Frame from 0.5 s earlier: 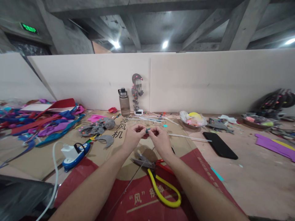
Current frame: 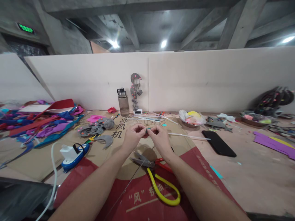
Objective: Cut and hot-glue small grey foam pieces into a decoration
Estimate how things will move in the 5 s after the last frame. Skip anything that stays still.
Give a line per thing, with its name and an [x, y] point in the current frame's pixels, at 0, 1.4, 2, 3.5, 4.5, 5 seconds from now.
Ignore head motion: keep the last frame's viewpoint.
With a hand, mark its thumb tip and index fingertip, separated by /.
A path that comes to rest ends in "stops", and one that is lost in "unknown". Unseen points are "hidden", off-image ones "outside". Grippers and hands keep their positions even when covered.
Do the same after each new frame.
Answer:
left hand: [148, 129]/[146, 130] [144, 127]/[141, 135] [148, 132]/[149, 131] [149, 133]/[147, 136] [150, 133]/[148, 136] [149, 130]/[146, 133]

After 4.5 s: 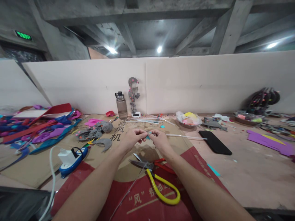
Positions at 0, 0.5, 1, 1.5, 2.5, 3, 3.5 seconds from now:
small teal piece: [147, 137] [145, 135] [147, 134] [149, 133] [146, 133] [129, 122] [114, 118]
thin grey cord: [138, 176] [138, 175] [138, 175] [137, 175] [138, 174] [147, 161] [182, 130]
left hand: [148, 134]/[147, 138] [147, 131]/[145, 135] [147, 130]/[146, 134] [149, 133]/[147, 133] [146, 131]/[146, 132] [129, 121]/[128, 122] [114, 118]/[113, 118]
right hand: [149, 134]/[150, 136] [147, 133]/[148, 134] [149, 132]/[150, 135] [149, 131]/[151, 134] [148, 133]/[149, 131] [146, 133]/[148, 136] [185, 103]/[183, 106]

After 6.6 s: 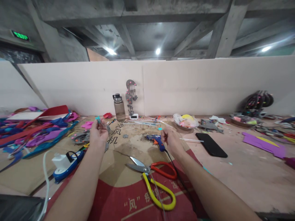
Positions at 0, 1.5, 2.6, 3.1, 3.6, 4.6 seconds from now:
small teal piece: hidden [108, 118] [123, 120] [140, 131] [136, 128] [133, 127]
thin grey cord: [150, 172] [124, 184] [127, 173] [128, 178] [132, 186] [133, 181]
yellow-handled scissors: [153, 184] [153, 184] [150, 170] stops
red-handled scissors: [158, 169] hidden [165, 158] hidden hidden [155, 169]
right hand: [164, 127]/[164, 135] [136, 163]/[135, 163] [139, 155]/[142, 148] [141, 143]/[147, 133] [141, 139]/[141, 142] [156, 143]/[159, 144]

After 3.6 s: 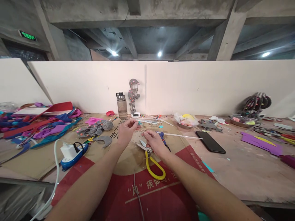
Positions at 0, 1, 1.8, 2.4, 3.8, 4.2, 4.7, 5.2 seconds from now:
blue hot glue gun: [161, 136] [157, 134] [154, 123] [153, 126] [151, 126] [152, 126] [158, 123] [154, 125]
right hand: [143, 133]/[143, 136] [157, 139]/[160, 139] [152, 131]/[153, 124] [151, 133]/[150, 125] [151, 134]/[150, 128] [151, 134]/[150, 128] [155, 129]/[157, 129] [152, 132]/[152, 128]

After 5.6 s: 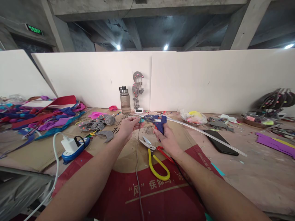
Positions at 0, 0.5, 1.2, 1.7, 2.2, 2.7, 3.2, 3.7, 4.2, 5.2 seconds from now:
small teal piece: [142, 120] [142, 119] [142, 120] [142, 119] [140, 118] [141, 118] [148, 122] [148, 125] [150, 128] [152, 131]
thin grey cord: [136, 170] [137, 170] [137, 170] [137, 171] [137, 171] [137, 170] [137, 172] [148, 174] [154, 176] [155, 178]
blue hot glue gun: [158, 121] [162, 120] [161, 119] [159, 120] [160, 120] [163, 120] [167, 126] [173, 132] stops
left hand: [142, 118]/[140, 120] [141, 118]/[141, 119] [140, 118]/[140, 119] [140, 118]/[140, 119] [138, 118]/[138, 119] [140, 118]/[139, 119] [145, 122]/[145, 122] [149, 122]/[148, 124] [151, 127]/[150, 128] [150, 131]/[150, 131]

